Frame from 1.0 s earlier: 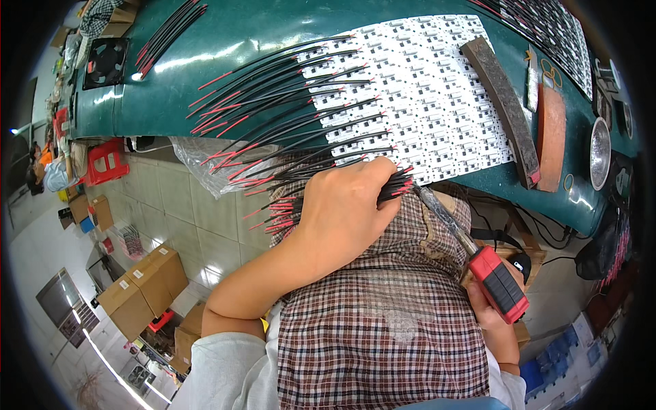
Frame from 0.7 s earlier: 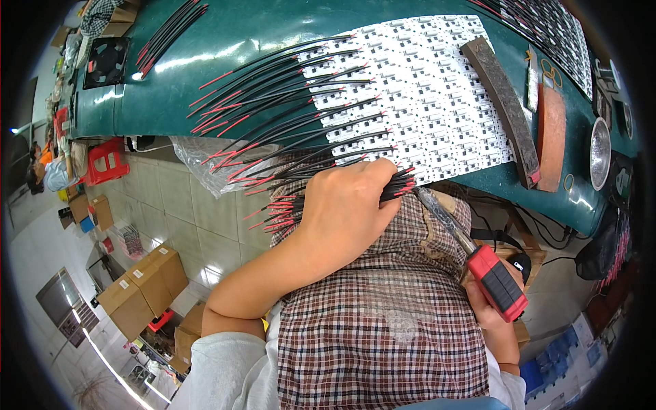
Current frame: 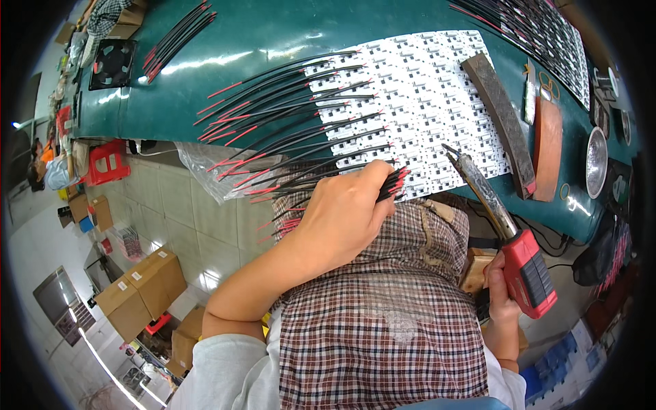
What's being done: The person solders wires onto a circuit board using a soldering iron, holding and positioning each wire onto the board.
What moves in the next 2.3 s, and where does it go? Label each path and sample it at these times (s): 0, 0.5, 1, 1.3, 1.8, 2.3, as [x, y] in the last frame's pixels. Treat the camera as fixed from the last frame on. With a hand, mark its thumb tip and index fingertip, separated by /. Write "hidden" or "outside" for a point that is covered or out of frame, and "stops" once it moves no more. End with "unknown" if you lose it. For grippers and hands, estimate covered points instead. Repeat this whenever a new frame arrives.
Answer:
red soldering iron gun: [518, 248] [528, 202] [509, 144] [501, 141] stops
bundle of black wires with red tips: [346, 201] [300, 89] [315, 83] [317, 80] [326, 79] [328, 81]
left hand: [390, 191]/[387, 181] [355, 69]/[346, 64] [376, 61]/[362, 54] [378, 61]/[366, 59] stops
right hand: [483, 275]/[490, 264] [500, 229]/[505, 222] [485, 186]/[498, 155] [480, 184]/[489, 156] [477, 193]/[484, 171] [480, 189]/[489, 169]

